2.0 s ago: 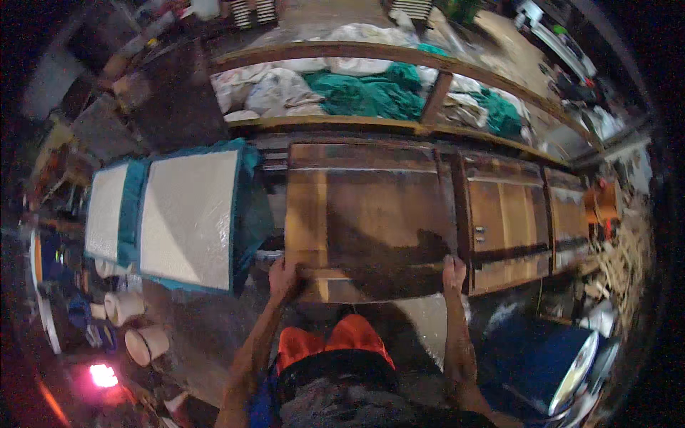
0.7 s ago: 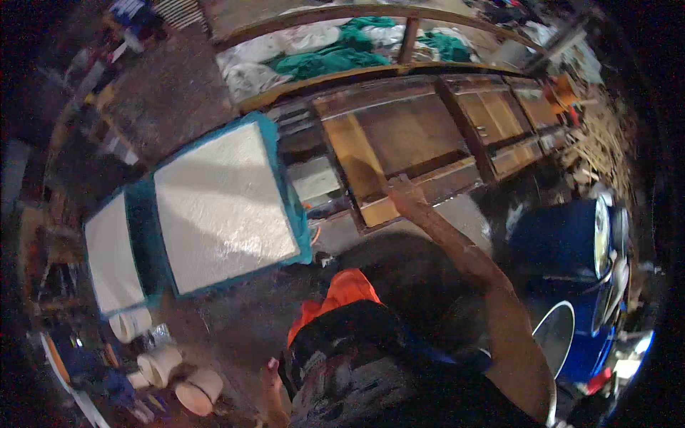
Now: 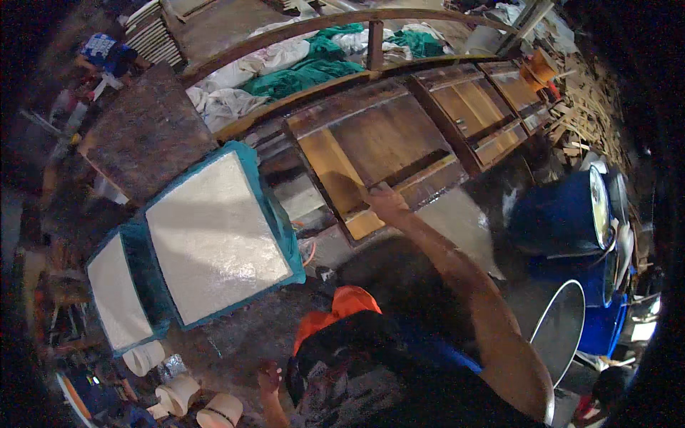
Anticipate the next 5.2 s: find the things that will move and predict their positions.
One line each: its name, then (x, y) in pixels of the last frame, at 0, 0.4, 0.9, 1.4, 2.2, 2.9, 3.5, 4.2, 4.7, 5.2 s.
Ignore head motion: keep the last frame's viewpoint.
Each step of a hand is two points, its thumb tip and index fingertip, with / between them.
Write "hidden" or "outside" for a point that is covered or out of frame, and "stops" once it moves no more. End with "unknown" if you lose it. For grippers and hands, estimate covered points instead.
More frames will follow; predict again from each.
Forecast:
teal cloth liner: (274, 212) (274, 212) (274, 212) (274, 212) (286, 211) (229, 221) (233, 226) (225, 224) (227, 234) (231, 224)
left hand: (271, 365)/(271, 364) (280, 383)/(279, 381) (285, 375)/(282, 371) (282, 379)/(286, 378) (231, 350)/(231, 347) (204, 202)/(208, 194) (185, 195)/(186, 186) (180, 207)/(175, 192) (165, 247)/(163, 232) (171, 254)/(168, 240)
right hand: (376, 204)/(366, 192) (378, 176)/(384, 157) (379, 178)/(384, 154) (367, 168)/(370, 151) (286, 201)/(283, 197) (300, 269)/(302, 250) (301, 281)/(306, 282) (242, 123)/(246, 122) (208, 161)/(205, 154) (353, 291)/(356, 285)

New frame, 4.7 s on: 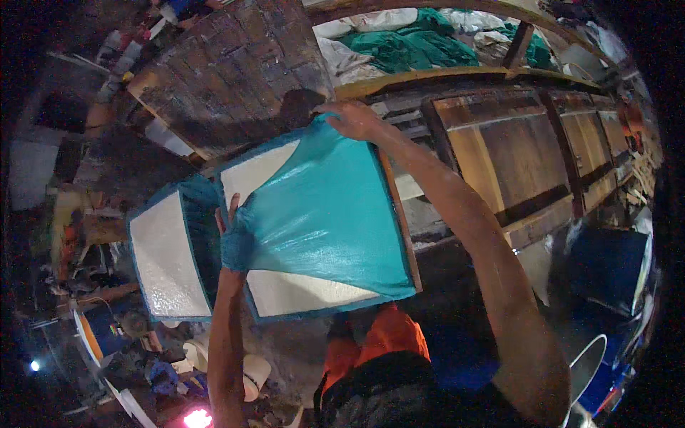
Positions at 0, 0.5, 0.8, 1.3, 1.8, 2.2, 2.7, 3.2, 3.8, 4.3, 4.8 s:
teal cloth liner: (326, 214) (330, 201) (345, 194) (345, 194) (340, 202) (277, 241) (317, 224) (303, 229) (268, 231) (263, 222) (303, 219)
left hand: (250, 226)/(249, 208) (256, 235)/(255, 217) (240, 241)/(239, 230) (250, 237)/(250, 233) (251, 245)/(248, 244) (189, 255)/(189, 258) (273, 313)/(261, 294) (268, 321)/(264, 310) (221, 179)/(229, 185) (209, 148)/(209, 148) (250, 140)/(249, 138)
right hand: (328, 127)/(322, 116) (470, 315)/(472, 307) (439, 374)/(442, 368) (377, 381)/(383, 374) (370, 392)/(373, 387) (344, 353)/(349, 344) (308, 219)/(318, 205) (326, 226)/(327, 213) (251, 238)/(256, 227) (303, 225)/(308, 212) (398, 191)/(396, 183)

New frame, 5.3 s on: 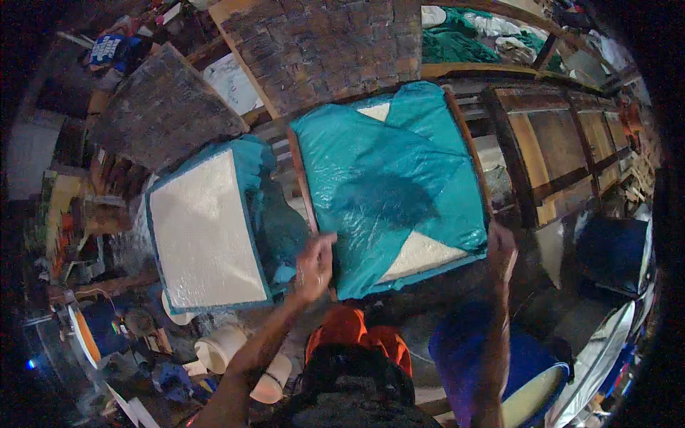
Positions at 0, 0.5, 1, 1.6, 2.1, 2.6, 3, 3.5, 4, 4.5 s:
teal cloth liner: (387, 187) (397, 183) (414, 201) (401, 206) (404, 208) (401, 206) (405, 207) (405, 214) (410, 216) (404, 216)
left hand: (330, 245)/(333, 236) (349, 281)/(340, 272) (361, 316)/(360, 313) (345, 317)/(346, 311) (340, 311)/(340, 307) (352, 315)/(346, 301) (355, 309)/(345, 297) (348, 310)/(339, 302) (345, 308)/(344, 305) (377, 336)/(371, 337)
right hand: (496, 233)/(496, 230) (438, 342)/(438, 336) (408, 318)/(403, 309) (425, 278)/(421, 270) (436, 282)/(425, 278) (423, 283)/(426, 275) (428, 282)/(428, 280) (445, 293)/(441, 290) (448, 312)/(445, 310) (430, 325)/(416, 325)

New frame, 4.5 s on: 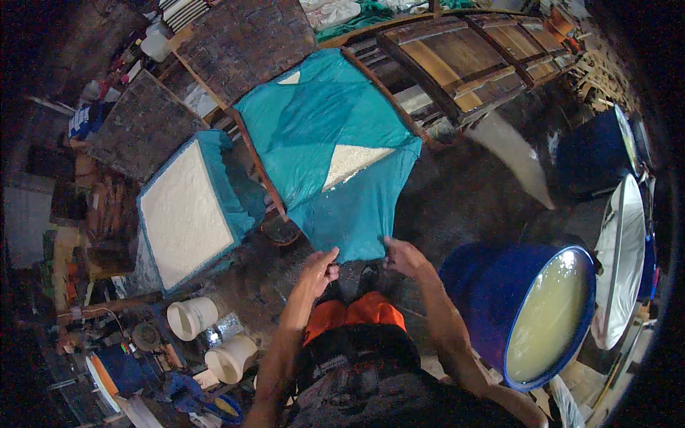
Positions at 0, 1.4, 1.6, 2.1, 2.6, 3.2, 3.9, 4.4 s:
teal cloth liner: (326, 137) (318, 128) (318, 128) (320, 133) (318, 113) (324, 126) (317, 109) (318, 118)
left hand: (336, 250)/(332, 255) (289, 168)/(279, 165) (301, 167)/(287, 158) (304, 168)/(288, 163) (316, 169)/(300, 162) (281, 135)/(267, 133) (243, 120)/(240, 123) (238, 123)/(236, 119)
right hand: (392, 234)/(381, 242) (294, 86)/(297, 92) (290, 73)/(291, 77) (287, 74)/(292, 72) (282, 52)/(290, 59) (352, 123)/(348, 117) (348, 93)/(343, 89) (355, 152)/(346, 146)

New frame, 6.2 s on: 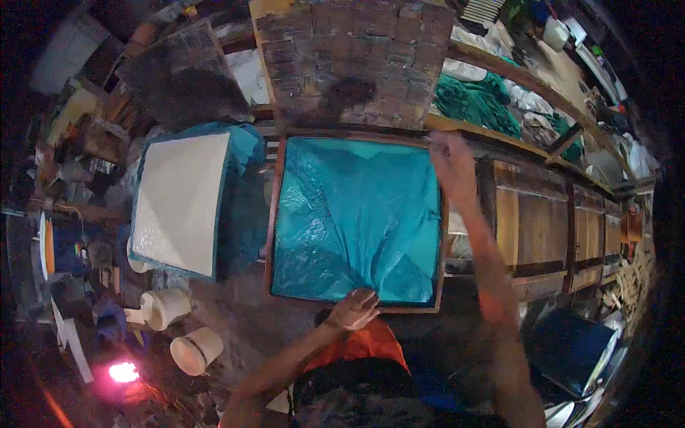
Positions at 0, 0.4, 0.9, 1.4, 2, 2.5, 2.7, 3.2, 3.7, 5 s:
wooden lid with yellow plank and woven underside: (351, 64) (360, 66) (358, 62) (351, 174) (371, 202) (362, 217) (358, 219) (353, 227) stops
teal cloth liner: (356, 219) (365, 217) (364, 218) (343, 258) (343, 258) hidden hidden hidden hidden hidden
teal cloth liner: (241, 198) (241, 198) (241, 198) (241, 198) (241, 198) (241, 198) (241, 198) (241, 198) (241, 198) (301, 215)
left hand: (372, 313)/(374, 299) (374, 313)/(371, 299) (374, 304)/(371, 299) (254, 242)/(265, 241) (287, 235)/(295, 233) (280, 246)/(286, 250) (283, 240)/(286, 246) (234, 280)/(222, 268) (256, 389)/(255, 388) (150, 299)/(151, 296)
right hand: (432, 157)/(433, 151) outside (375, 10)/outside (414, 225)/(401, 205) (463, 240)/(466, 239) (451, 260)/(451, 262) (449, 260)/(450, 262) (401, 272)/(404, 255) (364, 274)/(367, 269) (287, 212)/(290, 207)

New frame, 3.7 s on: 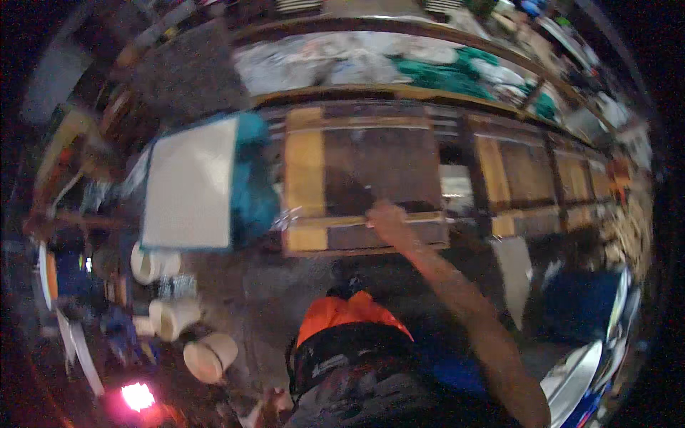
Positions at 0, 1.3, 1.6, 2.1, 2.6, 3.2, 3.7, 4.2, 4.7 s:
teal cloth liner: (252, 182) (311, 191) (222, 158) (202, 180) (199, 177) (210, 188) (194, 186) (202, 184) (214, 187)
left hand: (279, 377)/(277, 377) (161, 289)/(162, 287) (175, 186)/(186, 182) (168, 156)/(180, 155) (155, 141)/(165, 142) (175, 154)/(181, 150) (150, 161)/(155, 152) (153, 173)/(160, 167) (149, 198)/(156, 195)
right hand: (372, 224)/(374, 220) (290, 190)/(291, 187) (198, 191)/(204, 171) (228, 250)/(229, 233) (245, 289)/(247, 285) (254, 116)/(264, 116) (227, 96)/(235, 94) (236, 170)/(240, 164) (260, 318)/(264, 316)

